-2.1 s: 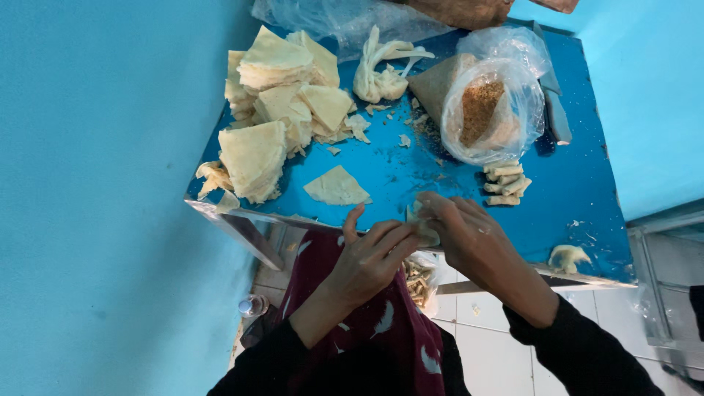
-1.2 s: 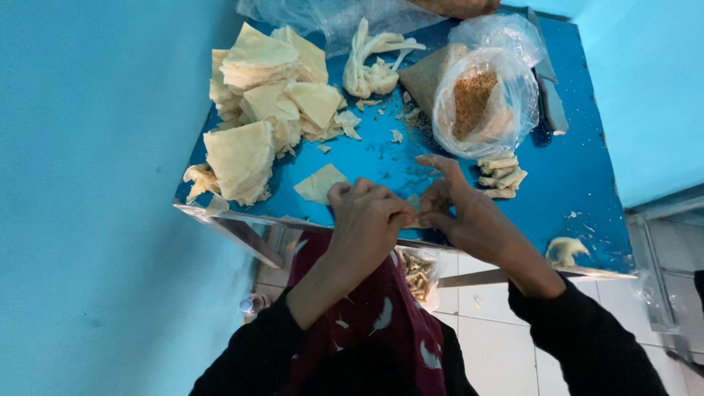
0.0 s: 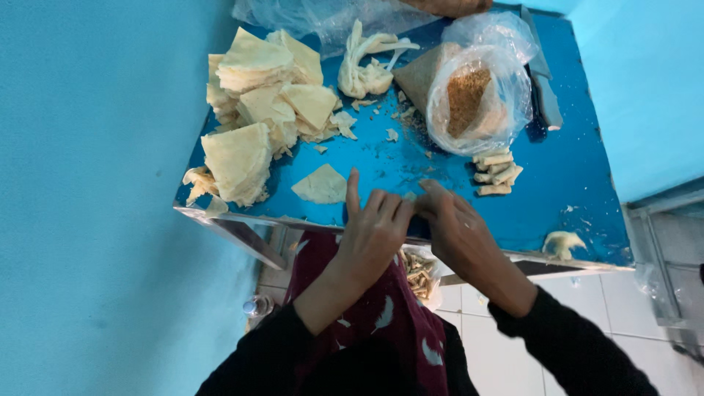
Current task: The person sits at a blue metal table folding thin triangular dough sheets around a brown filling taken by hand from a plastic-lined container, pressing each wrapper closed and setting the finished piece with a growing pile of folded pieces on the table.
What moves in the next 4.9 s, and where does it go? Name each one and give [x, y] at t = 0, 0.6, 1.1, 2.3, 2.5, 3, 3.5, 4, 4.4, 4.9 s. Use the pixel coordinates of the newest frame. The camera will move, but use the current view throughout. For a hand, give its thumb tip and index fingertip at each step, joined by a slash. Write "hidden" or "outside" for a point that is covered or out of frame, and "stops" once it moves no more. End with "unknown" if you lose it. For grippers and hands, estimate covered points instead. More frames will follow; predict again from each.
thin triangular dough sheet: [320, 186] [320, 186] [320, 186] [340, 180] [358, 194] [400, 224] [462, 206] [427, 227] stops
left hand: [402, 216]/[403, 211] [405, 242]/[404, 214] [364, 202]/[335, 160] [310, 214]/[291, 178] [346, 202]/[335, 180] [391, 221]/[386, 196] [329, 177]/[316, 147] [409, 205]/[409, 210] [407, 199]/[409, 202] [407, 238]/[410, 215]
right hand: [427, 214]/[425, 183] [438, 241]/[424, 210] [459, 219]/[444, 158] [345, 166]/[350, 130] [371, 182]/[371, 151] [420, 214]/[418, 181] [471, 191]/[478, 156] [450, 232]/[445, 175] [452, 212]/[447, 171] [471, 234]/[467, 192]

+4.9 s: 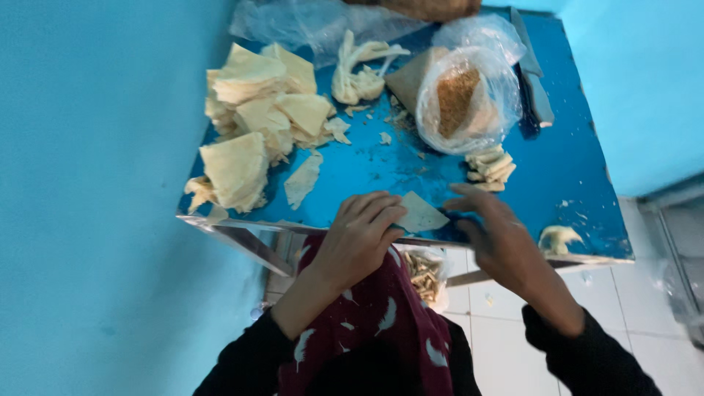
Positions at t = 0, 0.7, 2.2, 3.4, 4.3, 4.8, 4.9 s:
thin triangular dough sheet: [419, 215] [414, 216] [398, 210] [421, 225] [416, 215] stops
small torn dough scrap: [338, 130] [338, 130] [346, 119] [418, 213] stops
left hand: [402, 232]/[404, 211] [379, 245]/[400, 228] [379, 241]/[383, 221] [410, 220]/[407, 203] [402, 243]/[405, 226] [397, 240]/[403, 219] [399, 240]/[403, 219]
right hand: [464, 226]/[457, 186] [608, 280]/[584, 248] [349, 122]/[347, 76] [424, 216]/[417, 155] [470, 143]/[484, 102] [430, 112]/[441, 81] [429, 116]/[442, 77]

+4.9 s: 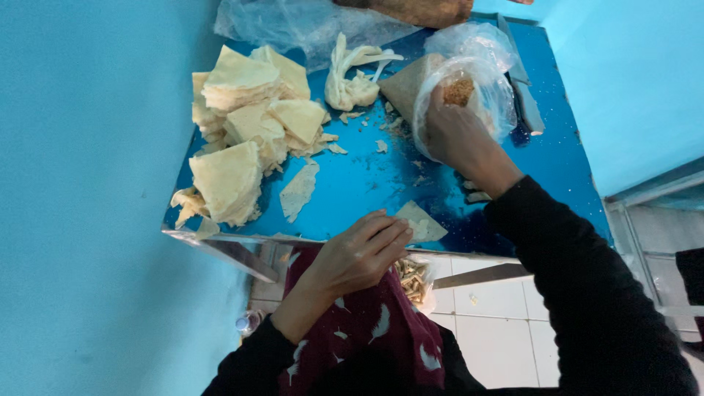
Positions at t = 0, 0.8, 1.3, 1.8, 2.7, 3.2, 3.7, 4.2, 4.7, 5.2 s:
left hand: [404, 254]/[408, 233] [406, 254]/[403, 243] [397, 230]/[389, 230] [399, 248]/[405, 235] [403, 236]/[407, 226] [409, 236]/[412, 231] [404, 226]/[408, 225] [403, 217]/[406, 221] [412, 219]/[407, 219] [403, 242]/[400, 233]
right hand: [428, 126]/[442, 89] [429, 236]/[420, 216] [455, 234]/[451, 192] [459, 241]/[442, 196] [428, 242]/[423, 198] [425, 258]/[422, 205] [424, 224]/[418, 168] [424, 222]/[422, 174] [425, 219]/[427, 181] [431, 240]/[437, 213]

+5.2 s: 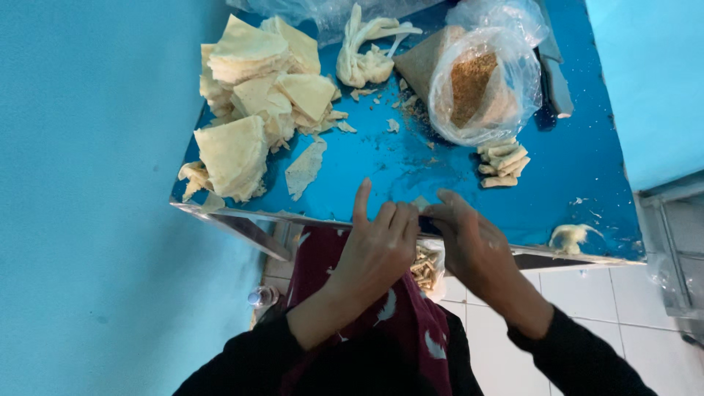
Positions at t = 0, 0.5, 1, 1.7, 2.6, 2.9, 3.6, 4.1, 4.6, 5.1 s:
thin triangular dough sheet: [421, 209] [417, 192] hidden hidden hidden hidden hidden hidden hidden hidden
thin translucent dough sheet: [305, 167] [312, 152] [403, 196] [432, 190] [411, 193] [416, 199] [415, 222] [416, 221] [414, 217] [412, 216]
left hand: [406, 222]/[403, 213] [337, 180]/[312, 167] [391, 178]/[402, 187] [416, 195]/[415, 188] [401, 198]/[402, 198] [392, 214]/[394, 204] [391, 248]/[397, 221] [382, 239]/[395, 221] [379, 238]/[390, 220] [383, 236]/[389, 218]
right hand: [435, 222]/[442, 193] [434, 204]/[438, 152] [532, 153]/[544, 118] [449, 193]/[465, 143] [425, 201]/[447, 143] [422, 201]/[438, 138] [634, 278]/[593, 236] [534, 245]/[492, 213] [454, 211]/[421, 180] [455, 102]/[462, 80]

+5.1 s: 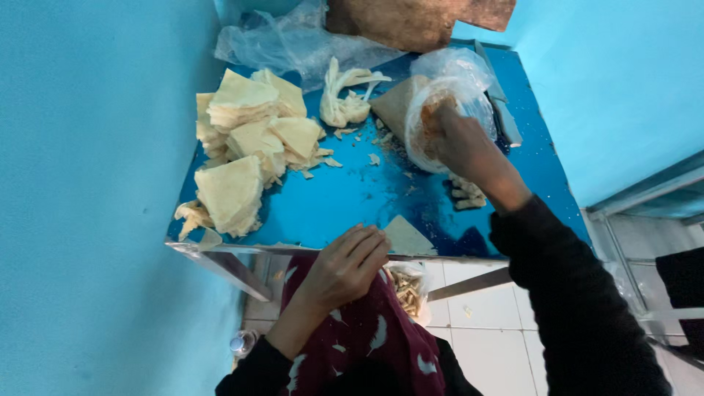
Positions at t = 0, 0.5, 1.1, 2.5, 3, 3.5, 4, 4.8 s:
thin translucent dough sheet: [406, 238] [402, 237] [397, 237] [407, 229] [404, 230] [403, 228] [412, 251] [470, 212]
left hand: [381, 258]/[386, 241] [377, 243]/[370, 229] [381, 245]/[373, 241] [393, 242]/[396, 237] [394, 251]/[397, 242] [399, 222]/[389, 217] [394, 259]/[394, 249] [324, 237]/[305, 201]
right hand: [431, 138]/[435, 121] [417, 132]/[436, 95] [413, 249]/[405, 216] [414, 244]/[407, 203] [420, 245]/[420, 213] [417, 225]/[412, 185] [423, 246]/[421, 211] [474, 220]/[482, 194]

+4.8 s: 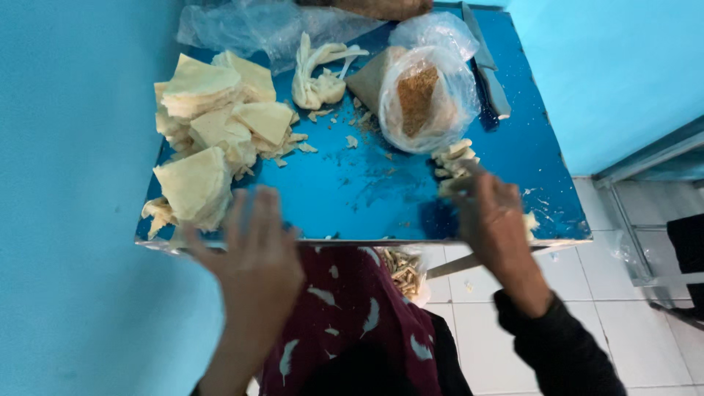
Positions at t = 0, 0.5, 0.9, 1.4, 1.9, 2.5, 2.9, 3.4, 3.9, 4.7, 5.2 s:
thin translucent dough sheet: [451, 189] [465, 185] stops
small bunch of triangular dough sheets: [267, 121] [267, 121] [267, 121] [260, 116] [272, 88] [327, 186] [370, 215] [363, 249] [357, 247] [362, 202] [351, 247]
left hand: [295, 224]/[270, 189] [206, 189]/[175, 160] [201, 196]/[142, 170] [202, 197]/[149, 169] [198, 199]/[145, 169] [314, 198]/[293, 167] [330, 229]/[337, 202] [292, 260]/[345, 219] [328, 244]/[350, 236] [300, 285]/[308, 271] [323, 245]/[338, 230]
right hand: [453, 197]/[459, 170] [279, 197]/[253, 156] [200, 187]/[153, 143] [256, 106]/[243, 63] [273, 92]/[274, 42] [335, 184]/[320, 129] [380, 221]/[387, 172] [379, 247]/[388, 209] [368, 234]/[385, 181] [368, 181]/[353, 153] [345, 232]/[349, 185]

